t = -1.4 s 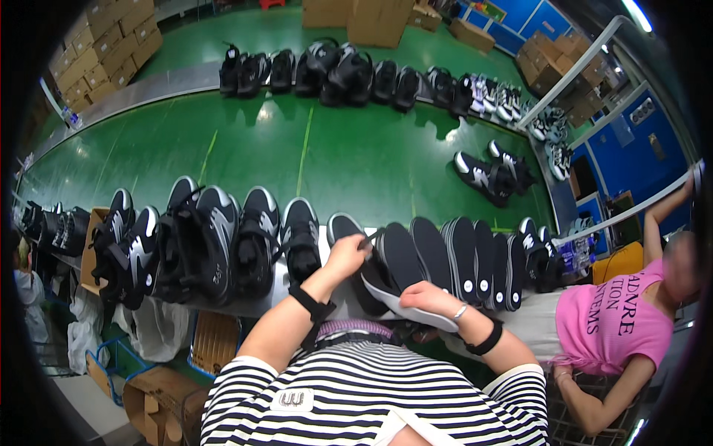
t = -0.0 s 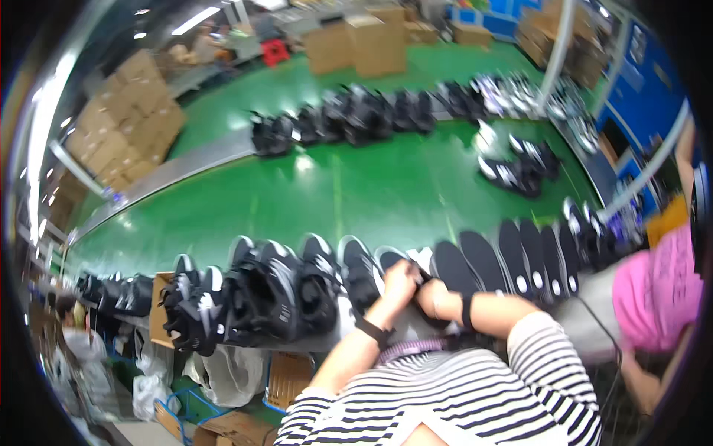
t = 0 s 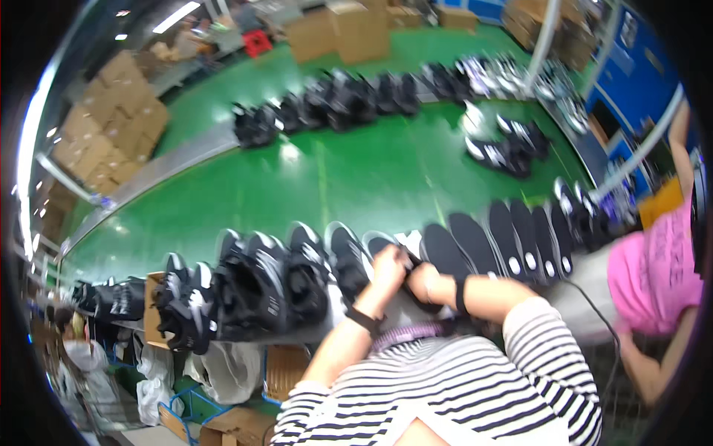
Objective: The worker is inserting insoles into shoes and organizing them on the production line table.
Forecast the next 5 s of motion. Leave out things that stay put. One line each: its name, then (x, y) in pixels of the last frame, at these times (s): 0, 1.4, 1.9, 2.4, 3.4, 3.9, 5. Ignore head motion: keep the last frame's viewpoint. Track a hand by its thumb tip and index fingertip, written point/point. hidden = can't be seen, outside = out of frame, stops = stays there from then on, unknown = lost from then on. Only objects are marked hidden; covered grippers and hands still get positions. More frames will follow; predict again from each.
black and silver sneaker: (397, 268) (393, 274) (395, 271) (298, 129) (297, 103) (321, 98) hidden
black and silver sneaker: (349, 262) (351, 264) (357, 275) (260, 143) (270, 105) (293, 99) hidden
left hand: (404, 255)/(399, 255) (390, 290)/(373, 276) (374, 288)/(366, 269) (265, 134)/(266, 126) (279, 93)/(270, 84) (276, 82)/(273, 85) (461, 175)/(464, 172)
right hand: (421, 290)/(420, 288) (511, 275)/(505, 249) (538, 292)/(537, 266) (528, 273)/(534, 243) (472, 303)/(487, 277) (460, 296)/(481, 272) (500, 257)/(503, 239)

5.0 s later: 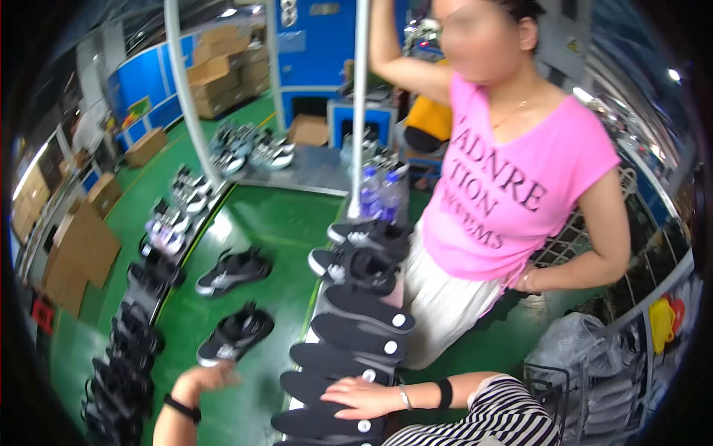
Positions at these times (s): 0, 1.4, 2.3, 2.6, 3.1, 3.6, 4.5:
black and silver sneaker: (235, 336) (271, 298) (216, 406) outside outside outside outside
black and silver sneaker: (234, 272) (242, 264) (197, 354) outside outside outside outside
left hand: (235, 381)/(234, 368) (272, 276)/(253, 251) (210, 405)/(204, 380) outside outside outside outside
right hand: (341, 416)/(325, 397) (359, 398)/(351, 370) (353, 394)/(345, 364) (355, 390)/(345, 366) outside outside outside

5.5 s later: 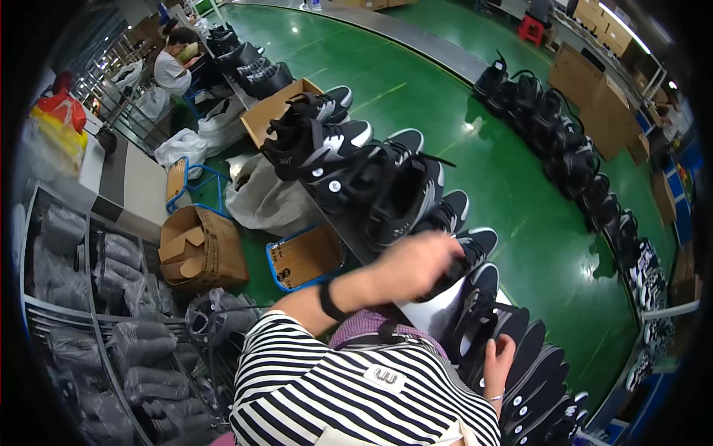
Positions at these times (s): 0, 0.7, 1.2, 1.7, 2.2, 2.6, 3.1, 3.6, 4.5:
black and silver sneaker: (472, 312) (472, 312) (482, 303) (479, 305) (481, 310) (485, 308) (481, 312) (487, 315) (481, 316)
black insole with white sticker: hidden (539, 363) (539, 363) (539, 363) (539, 363) (530, 362) (543, 364) (490, 346) hidden
left hand: (444, 261)/(449, 254) (377, 160)/(384, 148) (464, 308)/(492, 277) (467, 294)/(480, 278) (469, 304)/(479, 288) (476, 306)/(484, 289) (481, 303)/(484, 294) (488, 313)/(492, 303) (487, 311)/(488, 299)
right hand: (488, 343)/(496, 337) (499, 355)/(505, 351) (501, 364)/(517, 372) (500, 365)/(515, 372) (524, 378)/(545, 371) (499, 369)/(513, 373) (507, 381)/(521, 383) (466, 341)/(470, 343) (460, 344)/(459, 344)

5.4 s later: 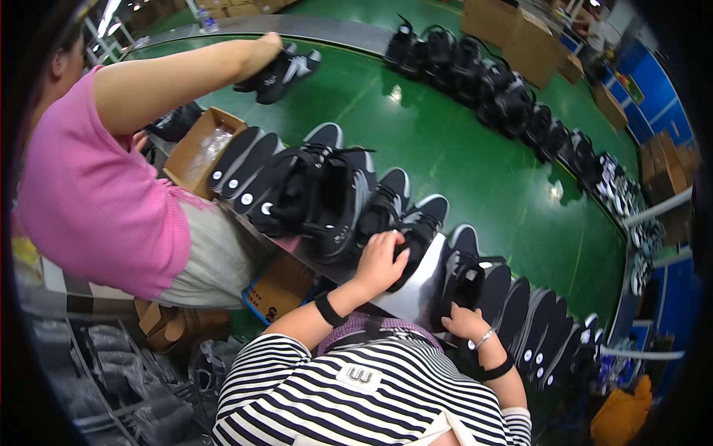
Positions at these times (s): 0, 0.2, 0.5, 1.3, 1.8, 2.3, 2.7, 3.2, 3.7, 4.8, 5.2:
black and silver sneaker: (414, 237) (415, 242) (414, 242) (424, 260) (421, 259) (421, 260) (423, 261) (425, 261) (429, 267) (426, 249) (428, 249)
black and silver sneaker: (460, 279) (460, 264) (460, 264) (460, 264) (460, 264) (460, 264) (460, 264) (460, 264) (465, 269) (463, 271) (460, 269)
black insole with white sticker: (494, 298) (486, 308) (487, 299) (453, 296) (426, 283) hidden hidden hidden hidden hidden hidden
left hand: (409, 257)/(404, 245) (408, 282)/(402, 260) (422, 267)/(428, 252) (443, 252)/(440, 246) (437, 241)/(430, 239) (436, 237)/(428, 241) (438, 239)/(432, 239) (437, 238)/(431, 241) (445, 249)/(440, 246) (416, 319)/(404, 299) (422, 314)/(407, 303)
right hand: (446, 323)/(453, 313) (479, 301)/(484, 298) (475, 308)/(494, 302) (454, 300)/(459, 299) (424, 302)/(438, 295) (418, 286)/(416, 285) (420, 296)/(422, 293) (418, 310)/(420, 301) (452, 318)/(459, 308) (447, 310)/(459, 296) (427, 321)/(436, 308)

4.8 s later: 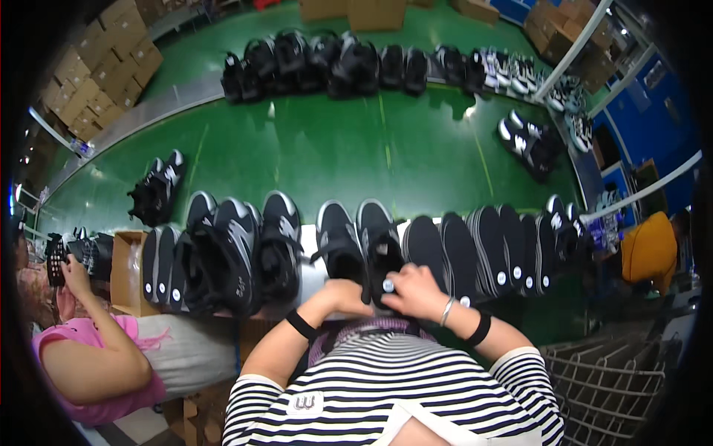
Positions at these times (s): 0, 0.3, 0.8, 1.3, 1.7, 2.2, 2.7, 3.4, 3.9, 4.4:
black and silver sneaker: (341, 248) (341, 246) (342, 245) (326, 220) (324, 143) stops
black and silver sneaker: (380, 251) (384, 246) (384, 257) (377, 236) (378, 166) (367, 143) stops
black and silver sneaker: (524, 149) (524, 149) (524, 149) (524, 149) (524, 149) (524, 149) (524, 149) (524, 149) (524, 149) (513, 138)
left hand: (370, 314)/(351, 301) (370, 308)/(355, 304) (394, 279)/(361, 279) (356, 245)/(343, 247) (362, 163)/(347, 165) (412, 261)/(395, 239) (407, 265)/(391, 236) (480, 235)/(481, 209) (386, 253)/(372, 238) (392, 253)/(375, 242)
right hand: (391, 292)/(396, 272) (385, 309)/(389, 290) (446, 282)/(439, 272) unknown

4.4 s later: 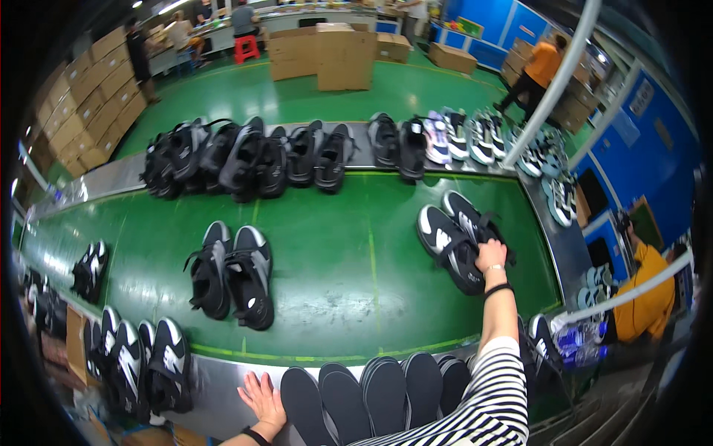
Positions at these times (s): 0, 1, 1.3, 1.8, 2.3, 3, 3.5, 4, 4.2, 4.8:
black and silver sneaker: (450, 249) (185, 385) (204, 400) (214, 399) (227, 401) (222, 396) (226, 390) (215, 385) (215, 383) (222, 383)
black and silver sneaker: (477, 226) (213, 372) (226, 390) (232, 387) (256, 394) (257, 391) (269, 390) (260, 381) stops
black and silver sneaker: (129, 366) (129, 366) (129, 366) (115, 339) (170, 265) (140, 272) stops
black and silver sneaker: (108, 351) (108, 351) (108, 351) (94, 316) (152, 245) (123, 258) stops
black and silver sneaker: (169, 363) (169, 363) (169, 363) (169, 363) (169, 363) (174, 370) (164, 344) (304, 237) (328, 247) (326, 242)
black and silver sneaker: hidden hidden hidden (162, 360) (162, 360) (151, 351) (139, 332) (266, 251) (293, 231) (292, 243)
left hand: (276, 391)/(262, 376) (193, 417)/(184, 389) (107, 377)/(105, 374) (97, 338)/(101, 324) (159, 272)/(152, 255) (163, 388)/(145, 362) (139, 354)/(131, 323) (275, 239)/(277, 213) (313, 240)/(307, 218) (211, 344)/(215, 318)
right hand: (482, 256)/(482, 251) (251, 404)/(260, 397) (252, 415)/(263, 412) (261, 423)/(269, 416) (262, 428)/(269, 422) (250, 416)/(257, 409) (250, 416)/(256, 409) (234, 408)/(240, 405) (236, 409)/(243, 408) (242, 409)/(247, 404)

